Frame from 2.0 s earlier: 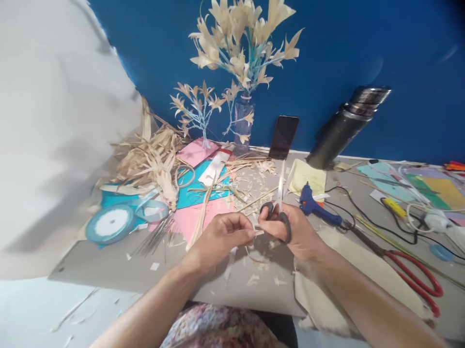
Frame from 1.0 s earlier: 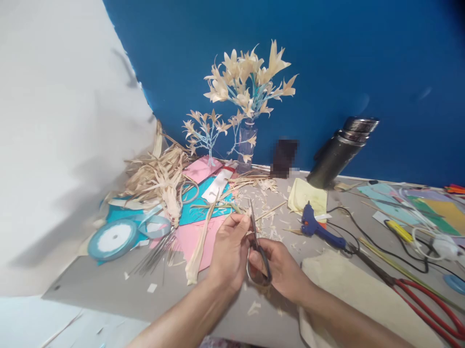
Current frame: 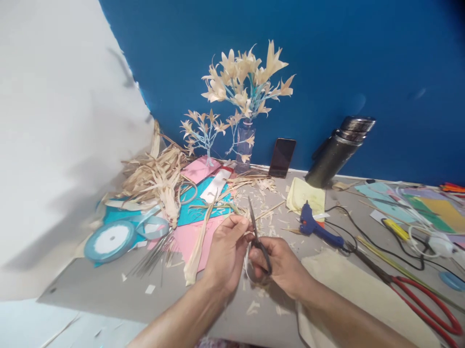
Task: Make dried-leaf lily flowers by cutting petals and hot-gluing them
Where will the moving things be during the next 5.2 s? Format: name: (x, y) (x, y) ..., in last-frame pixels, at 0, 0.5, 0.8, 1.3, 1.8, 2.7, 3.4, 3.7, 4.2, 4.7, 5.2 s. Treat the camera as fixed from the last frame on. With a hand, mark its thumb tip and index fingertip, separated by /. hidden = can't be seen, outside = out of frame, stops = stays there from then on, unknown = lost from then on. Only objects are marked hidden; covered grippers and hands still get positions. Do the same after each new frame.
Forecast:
small black-handled scissors: (256, 238) (283, 225) (285, 225) (287, 225) (287, 224) (286, 222) (261, 232) (261, 234) (267, 230) (257, 237) (255, 237)
small dried-leaf petal: (248, 219) (263, 247) (264, 247) (263, 246) (260, 241) (262, 226) (252, 212) (250, 214) (251, 219) (250, 210) (250, 213)
left hand: (251, 220)/(246, 229) (265, 246)/(258, 253) (267, 248)/(259, 253) (267, 250)/(259, 253) (266, 244)/(257, 248) (270, 232)/(262, 236) (254, 215)/(249, 220) (252, 215)/(246, 219) (253, 221)/(247, 222) (253, 215)/(245, 218) (256, 217)/(246, 224)
right hand: (249, 249)/(257, 262) (261, 246)/(264, 242) (263, 247)/(267, 244) (263, 243)/(269, 239) (263, 241)/(269, 237) (261, 231)/(267, 230) (260, 243)/(255, 260) (260, 243)/(258, 261) (258, 246)/(256, 251) (255, 249)/(252, 263) (254, 252)/(254, 266)

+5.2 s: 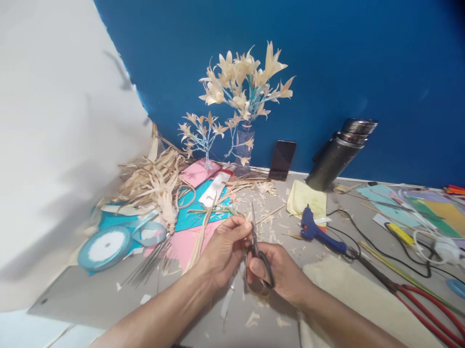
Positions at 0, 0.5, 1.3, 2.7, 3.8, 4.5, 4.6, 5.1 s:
small black-handled scissors: (255, 246) (255, 245) (256, 245) (260, 241) (287, 228) (267, 234) (260, 238) (253, 230)
small dried-leaf petal: (249, 219) (251, 223) (252, 229) (255, 232) (267, 247) (262, 234) (268, 243) (259, 227)
left hand: (255, 224)/(245, 231) (257, 228)/(247, 232) (255, 227)/(246, 233) (255, 228)/(245, 233) (271, 248)/(263, 249) (263, 236)/(259, 240) (267, 240)/(262, 245) (257, 226)/(252, 231)
right hand: (254, 262)/(254, 276) (252, 264)/(255, 276) (254, 262)/(259, 277) (258, 254)/(261, 271) (266, 246)/(270, 240) (253, 249)/(262, 253) (250, 259)/(258, 257) (256, 244)/(254, 244)

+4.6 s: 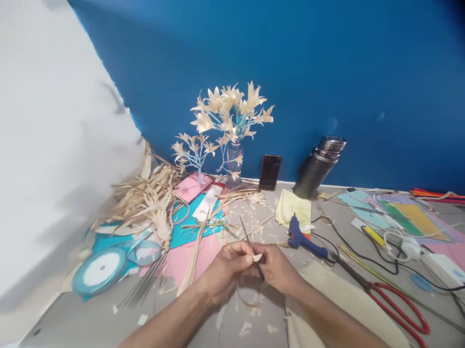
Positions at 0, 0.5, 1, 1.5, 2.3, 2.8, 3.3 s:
small black-handled scissors: (251, 249) (245, 240) (236, 271) (236, 267) stops
small dried-leaf petal: (256, 257) (249, 242) (233, 220) (257, 246) (278, 216) (300, 184) (282, 190)
left hand: (255, 255)/(252, 259) (246, 242)/(243, 246) (234, 223)/(230, 224) (258, 248)/(254, 249) (226, 251)/(224, 261) (226, 281)/(235, 280) (237, 289)/(248, 293)
right hand: (241, 272)/(249, 269) (247, 258)/(246, 256) (249, 266)/(246, 273) (256, 246)/(260, 251) (280, 216)/(279, 221) (304, 188)/(305, 191) (285, 189)/(285, 190)

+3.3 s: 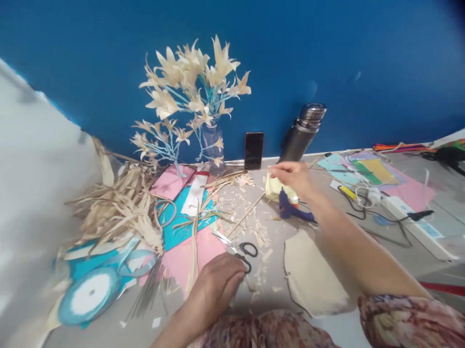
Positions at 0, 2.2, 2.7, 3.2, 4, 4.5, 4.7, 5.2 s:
greenish dried leaf: (198, 219) (198, 219) (182, 211) (163, 201) (200, 212) (212, 229) (206, 223) (195, 224)
left hand: (242, 274)/(253, 274) (245, 258)/(249, 268) unknown

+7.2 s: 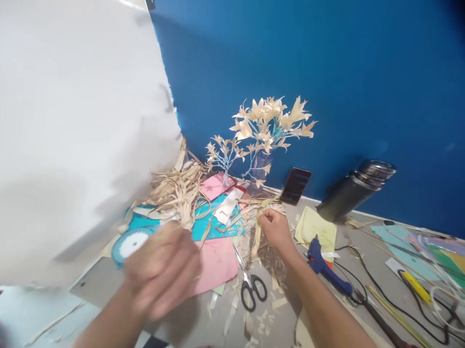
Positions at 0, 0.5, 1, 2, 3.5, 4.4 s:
greenish dried leaf: (258, 226) (259, 222) (253, 229) (281, 213) (417, 239) (356, 240)
thin dried-leaf strip: hidden (219, 229) (235, 240) (249, 254) hidden (247, 255)
right hand: (259, 219)/(261, 224) (255, 215)/(254, 222) (243, 236)/(237, 229) (263, 214)/(256, 218) (411, 220)/(418, 221) (297, 223)/(291, 226)

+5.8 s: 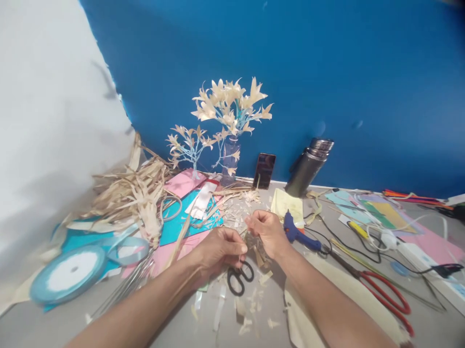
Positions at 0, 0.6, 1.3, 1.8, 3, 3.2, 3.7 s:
thin dried-leaf strip: (245, 235) (247, 224) stops
left hand: (251, 250)/(243, 250) (243, 228)/(248, 238) (245, 232)/(241, 247) (244, 230)/(239, 240) (245, 231)/(240, 239) (244, 230)/(241, 238) (241, 240)/(247, 238)
right hand: (244, 217)/(252, 228) (250, 213)/(242, 217) (249, 215)/(242, 220) (253, 208)/(252, 214) (251, 213)/(245, 210) (246, 219)/(247, 222) (250, 214)/(254, 219)

